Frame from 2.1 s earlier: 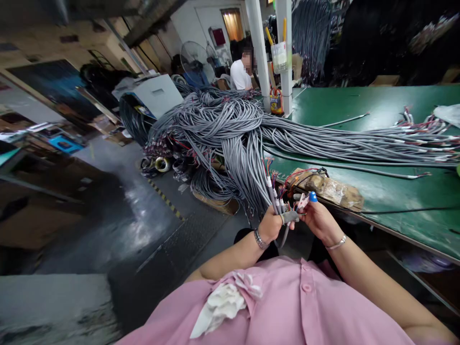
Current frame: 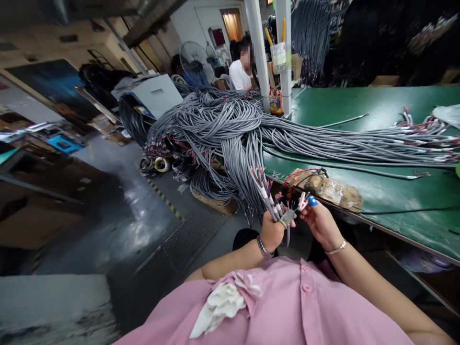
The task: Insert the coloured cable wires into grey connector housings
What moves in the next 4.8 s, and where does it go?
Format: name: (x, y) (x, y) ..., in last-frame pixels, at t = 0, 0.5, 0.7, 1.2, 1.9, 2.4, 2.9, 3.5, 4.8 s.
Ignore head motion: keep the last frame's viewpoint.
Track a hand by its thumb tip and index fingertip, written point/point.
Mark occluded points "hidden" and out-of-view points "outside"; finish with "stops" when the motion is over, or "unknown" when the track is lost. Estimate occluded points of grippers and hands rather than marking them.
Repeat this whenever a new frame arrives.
left hand: (293, 211)/(294, 221) (296, 211)/(297, 222) (297, 213)/(296, 224) (297, 212)/(295, 224) (300, 212)/(294, 223) (297, 213)/(291, 221) (291, 215)/(289, 226) (294, 222)/(289, 233) (294, 213)/(293, 224)
right hand: (311, 199)/(304, 202) (309, 196)/(305, 200) (310, 197)/(304, 201) (309, 196)/(305, 200) (309, 197)/(305, 202) (310, 196)/(304, 201) (315, 197)/(302, 201) (296, 217)/(299, 221) (319, 195)/(302, 199)

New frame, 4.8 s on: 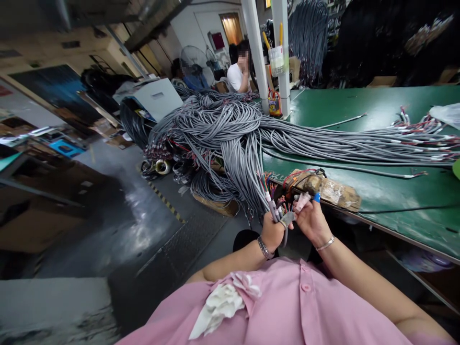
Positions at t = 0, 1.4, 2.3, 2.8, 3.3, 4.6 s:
bunch of grey cables with coloured wire ends: (275, 210) (229, 214) (238, 209) (280, 231) (224, 225) (282, 222)
left hand: (293, 213)/(292, 224) (242, 220)/(252, 212) (250, 222)/(256, 222) (294, 246)/(297, 235) (245, 220)/(250, 218) (293, 232)/(289, 236)
right hand: (317, 195)/(301, 199) (282, 250)/(282, 245) (253, 223)/(252, 221) (283, 245)/(279, 239) (318, 239)/(312, 234) (291, 222)/(292, 225)

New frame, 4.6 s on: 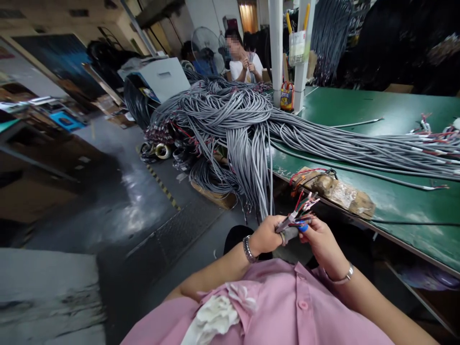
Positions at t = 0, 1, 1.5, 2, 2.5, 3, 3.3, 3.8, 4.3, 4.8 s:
bunch of grey cables with coloured wire ends: (287, 221) (279, 218) (267, 210) (271, 212) (275, 213) (272, 214) (270, 210) (286, 201) (290, 202) (285, 207)
left hand: (299, 235)/(294, 238) (295, 235)/(287, 240) (287, 219)/(282, 232) (292, 222)/(286, 235) (295, 226)/(286, 239) (292, 224)/(286, 238) (293, 223)/(284, 231) (307, 217)/(299, 222) (307, 219)/(300, 224) (306, 222)/(297, 230)
right hand: (297, 223)/(297, 226) (289, 224)/(291, 227) (298, 219)/(294, 223) (293, 220)/(294, 224) (291, 220)/(289, 219) (300, 215)/(302, 221) (319, 208)/(308, 215) (327, 197)/(309, 206) (325, 192)/(306, 199) (325, 196)/(308, 201)

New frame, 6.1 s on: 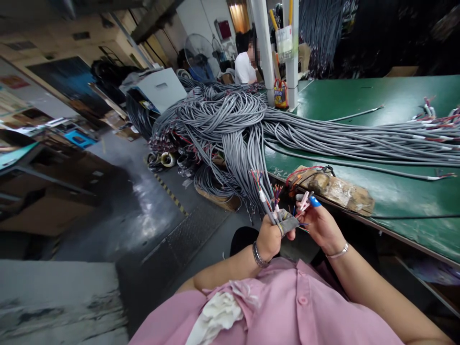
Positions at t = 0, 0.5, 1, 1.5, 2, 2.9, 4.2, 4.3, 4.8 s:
bunch of grey cables with coloured wire ends: (273, 213) (277, 210) (282, 209) (272, 214) (271, 211) (276, 209) (280, 218) (275, 214) (267, 209)
left hand: (297, 218)/(293, 232) (299, 215)/(297, 228) (302, 216)/(297, 230) (296, 222)/(292, 238) (296, 220)/(290, 233) (298, 217)/(292, 231) (299, 231)/(295, 240) (295, 225)/(293, 236) (291, 218)/(289, 229)
right hand: (313, 198)/(302, 200) (314, 195)/(301, 199) (315, 195)/(299, 202) (318, 200)/(300, 208) (314, 203)/(301, 209) (321, 194)/(302, 201) (294, 223)/(295, 225) (294, 221)/(295, 223) (316, 200)/(305, 207)

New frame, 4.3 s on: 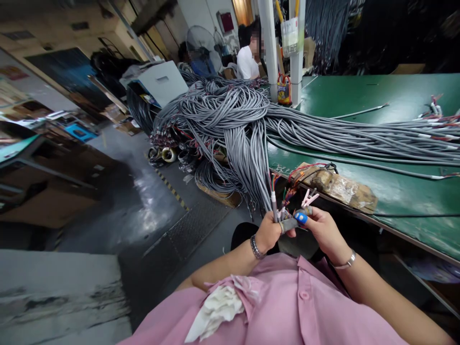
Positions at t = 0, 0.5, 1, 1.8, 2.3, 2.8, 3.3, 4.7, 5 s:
bunch of grey cables with coloured wire ends: (277, 210) (270, 204) (283, 201) (277, 206) (280, 205) (274, 209) (279, 210) (279, 213) (284, 215)
left hand: (298, 221)/(295, 232) (294, 214)/(291, 225) (306, 211)/(301, 227) (305, 215)/(301, 226) (305, 213)/(301, 225) (301, 215)/(299, 225) (302, 219)/(298, 232) (300, 222)/(295, 233) (305, 228)/(297, 234)
right hand: (297, 217)/(298, 219) (319, 196)/(307, 203) (318, 192)/(300, 200) (321, 194)/(306, 200) (321, 192)/(306, 197) (319, 194)/(305, 202) (302, 218)/(302, 218) (300, 221)/(303, 223) (302, 215)/(306, 218)

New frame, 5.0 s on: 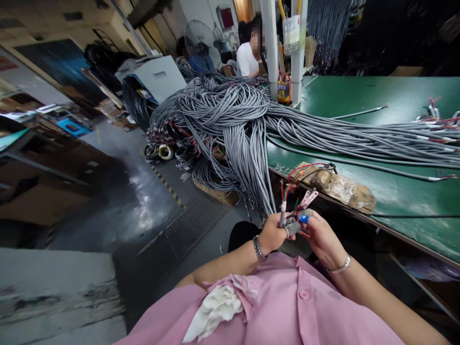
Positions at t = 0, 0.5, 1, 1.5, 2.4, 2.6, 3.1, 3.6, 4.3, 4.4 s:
bunch of grey cables with coloured wire ends: (283, 215) (274, 210) (281, 206) (281, 207) (278, 207) (276, 208) (279, 216) (277, 207) stops
left hand: (304, 227)/(296, 234) (297, 218)/(294, 228) (304, 211)/(301, 220) (304, 215)/(300, 225) (300, 211)/(298, 222) (299, 211)/(297, 221) (300, 223)/(297, 231) (297, 215)/(296, 225) stops
right hand: (301, 215)/(305, 218) (312, 213)/(307, 213) (316, 192)/(307, 198) (319, 192)/(307, 197) (315, 191)/(306, 195) (322, 192)/(305, 198) (300, 217)/(299, 218) (300, 221)/(299, 215) (306, 215)/(301, 217) (301, 219)/(299, 219)

